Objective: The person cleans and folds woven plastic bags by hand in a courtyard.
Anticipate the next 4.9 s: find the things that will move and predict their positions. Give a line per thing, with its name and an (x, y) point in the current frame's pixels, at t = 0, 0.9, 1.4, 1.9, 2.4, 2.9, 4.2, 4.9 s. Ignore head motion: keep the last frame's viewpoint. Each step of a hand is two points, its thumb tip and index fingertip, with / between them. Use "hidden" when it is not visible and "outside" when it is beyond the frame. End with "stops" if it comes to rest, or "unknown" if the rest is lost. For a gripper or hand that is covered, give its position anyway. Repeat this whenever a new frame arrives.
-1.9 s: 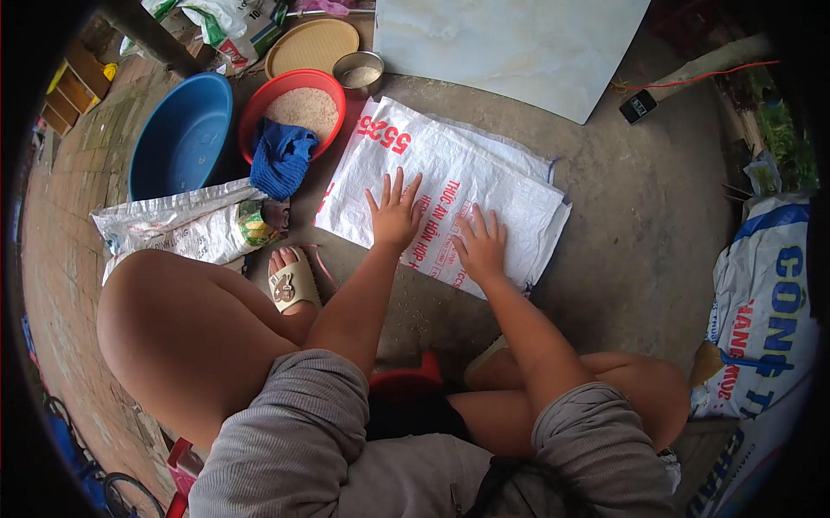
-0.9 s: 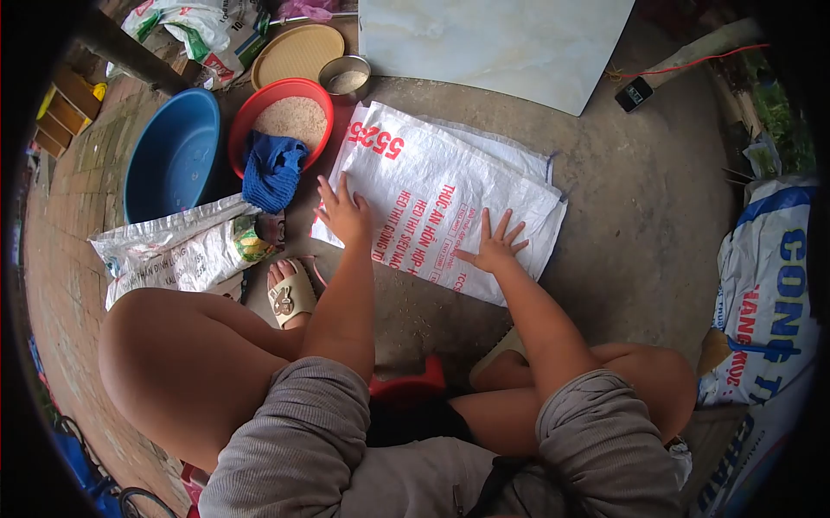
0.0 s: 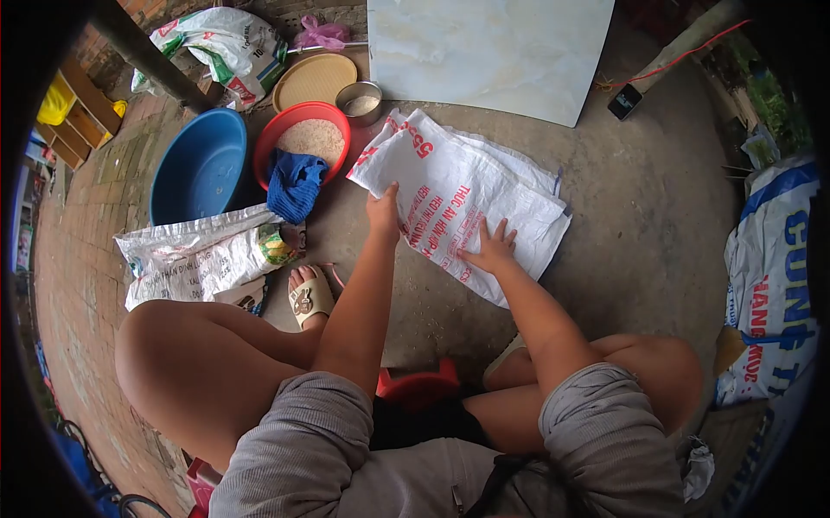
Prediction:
white woven sack with red lettering: (460, 205) (517, 233) (515, 240) (506, 242) (458, 218) (459, 216) (483, 224) (475, 210)
left hand: (389, 182)/(387, 179) (500, 263)/(507, 259) (484, 305)/(497, 299) (462, 228)/(450, 202) (426, 211)/(409, 185) (452, 232)/(447, 207) (458, 225)/(458, 213) (454, 259)/(474, 244)
right hand: (458, 255)/(484, 218) (547, 248)/(571, 253) (578, 237)/(561, 233) (564, 234)/(557, 241) (476, 207)/(506, 180) (458, 225)/(470, 193) (494, 231)/(531, 216) (561, 226)/(559, 229)

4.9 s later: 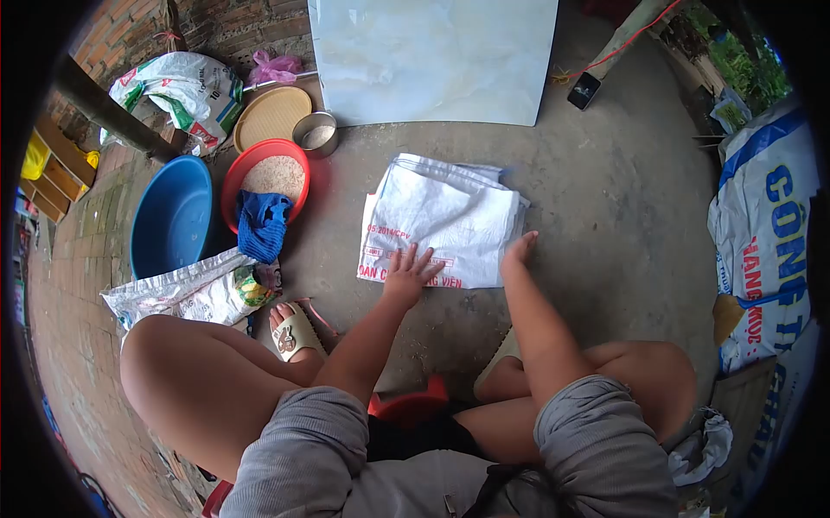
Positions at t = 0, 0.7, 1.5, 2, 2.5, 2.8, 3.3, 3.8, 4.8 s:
white woven sack with red lettering: (444, 225) (445, 221) (451, 204) (479, 211) (527, 247) (573, 239) (592, 248) stops
white NPK fertilizer sack with yellow buffalo logo: (192, 293) (192, 293) (192, 293) (192, 293) (192, 293) (192, 293) (188, 316) (123, 197) (359, 143)
left hand: (426, 279)/(444, 260) (395, 241)/(368, 237) (391, 216)/(376, 213) (432, 220)/(423, 219) (399, 199)/(390, 194) (281, 190)/(269, 189) (261, 296)/(228, 290) (148, 159)/(105, 149) (409, 121)/(402, 117)
right hand: (531, 228)/(530, 232) (479, 240)/(519, 230) (487, 230)/(517, 219) (531, 230)/(547, 221) (457, 253)/(466, 222) (503, 241)/(516, 217) (430, 243)/(467, 230) (427, 203)/(447, 215) (489, 147)/(442, 147)

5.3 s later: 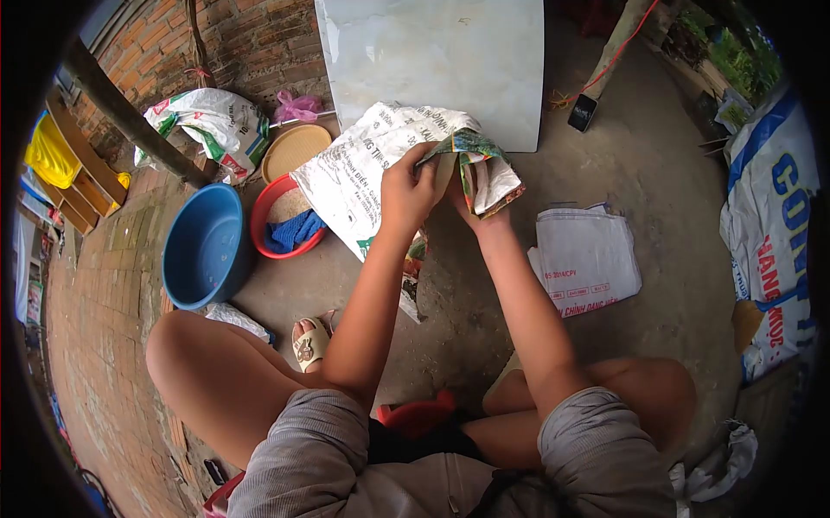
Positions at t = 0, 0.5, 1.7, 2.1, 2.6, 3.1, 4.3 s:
white NPK fertilizer sack with yellow buffalo logo: (396, 166) (393, 149) (394, 114) (397, 134) (395, 119) (424, 179) (432, 78)
left hand: (431, 159)/(435, 144) (407, 157)/(411, 113) (330, 131)/(324, 120) (338, 133)/(335, 125) (313, 137)/(308, 127) (401, 237)/(395, 224) (319, 155)/(317, 138)
right hand: (458, 163)/(463, 137) (507, 117)/(484, 124) (511, 132)/(488, 123) (465, 161)/(422, 154) (534, 143)/(524, 143) (542, 213)/(555, 218) (586, 120)/(600, 109)

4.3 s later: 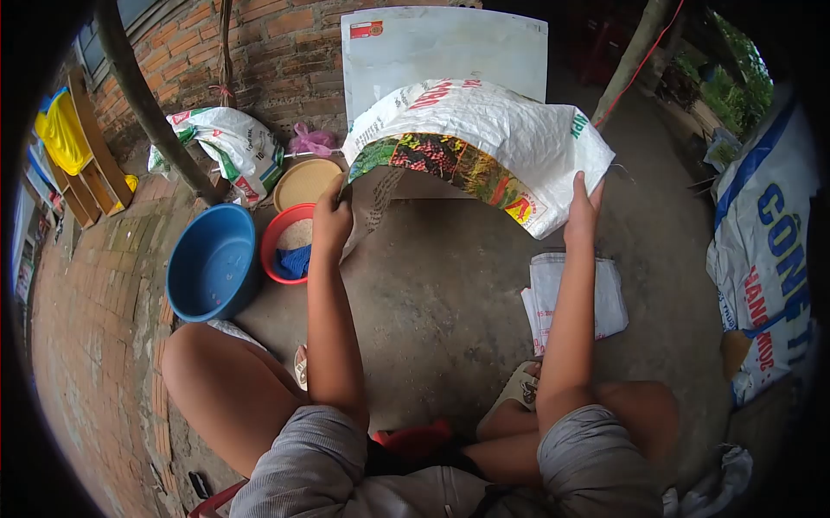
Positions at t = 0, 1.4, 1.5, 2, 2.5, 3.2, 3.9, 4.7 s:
white NPK fertilizer sack with yellow buffalo logo: (467, 140) (422, 272) (423, 275) (419, 272) (412, 272) (424, 275) (426, 273) (468, 278)
left hand: (348, 190)/(346, 174) (451, 318)/(440, 271) (441, 329)/(431, 283) (427, 342)/(422, 293) unknown
right hand: (579, 173)/(591, 163) (448, 338)/(451, 313) (452, 324)/(454, 305) (550, 266)/(566, 271) (508, 255)/(507, 253) (444, 316)/(448, 291) (435, 332)/(445, 305) (482, 301)/(477, 293)

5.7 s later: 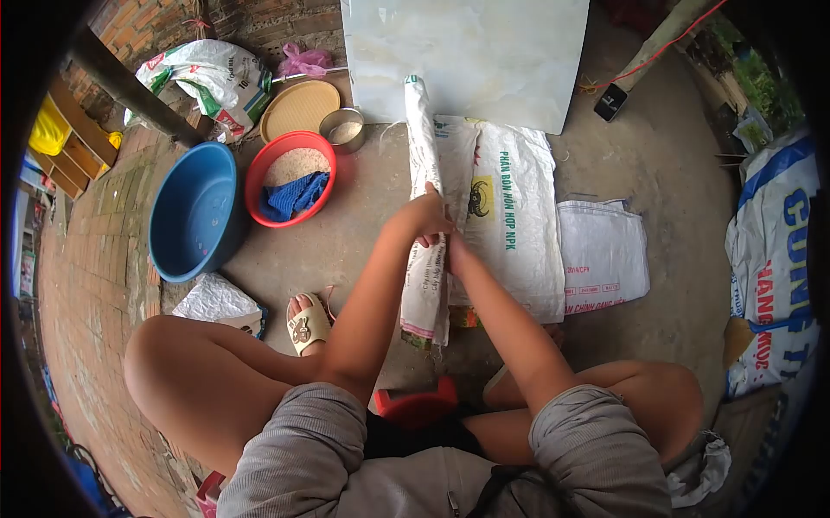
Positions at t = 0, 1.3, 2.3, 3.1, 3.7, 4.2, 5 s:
white NPK fertilizer sack with yellow buffalo logo: (464, 223) (456, 225) (479, 236) (501, 116) (456, 94) (413, 219) (443, 208)
left hand: (452, 231)/(428, 192) (471, 222)/(451, 202) (452, 230)/(435, 218) (429, 170)/(443, 131) (396, 163)/(404, 155) (402, 242)/(399, 250) (416, 220)/(411, 219)
right hand: (443, 207)/(425, 225) (455, 213)/(435, 225) (496, 230)/(520, 229) (498, 153)/(500, 135) (486, 176)/(482, 143) (444, 232)/(445, 245) (482, 233)/(465, 235)

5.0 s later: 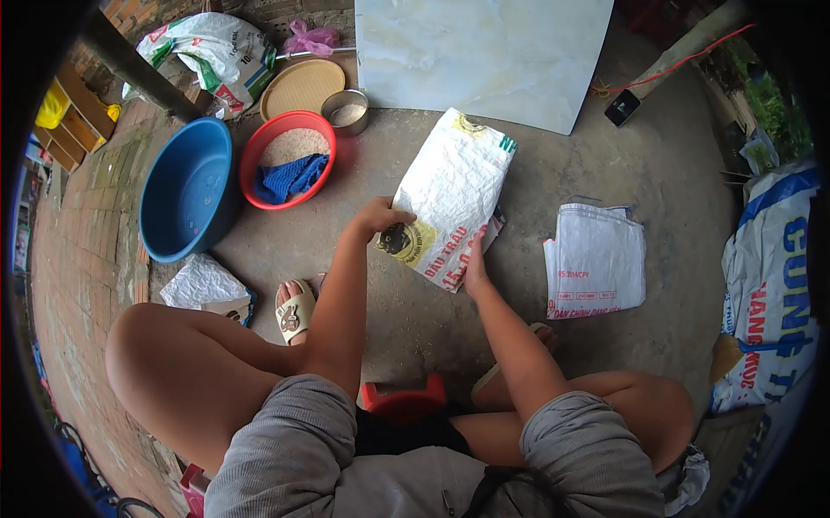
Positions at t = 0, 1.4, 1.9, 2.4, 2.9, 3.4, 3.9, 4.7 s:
white NPK fertilizer sack with yellow buffalo logo: (445, 201) (446, 233) (442, 238) (443, 231) (441, 235) (461, 238) (514, 197) (609, 263)
left hand: (416, 212)/(412, 210) (437, 224)/(431, 198) (445, 238)/(446, 210) (440, 233)/(442, 208) (439, 234)/(425, 201) (445, 236)/(435, 227) (495, 196)/(494, 179) (471, 184)/(465, 176)
right hand: (484, 230)/(465, 230) (464, 209)/(488, 186) (451, 232)/(472, 207) unknown

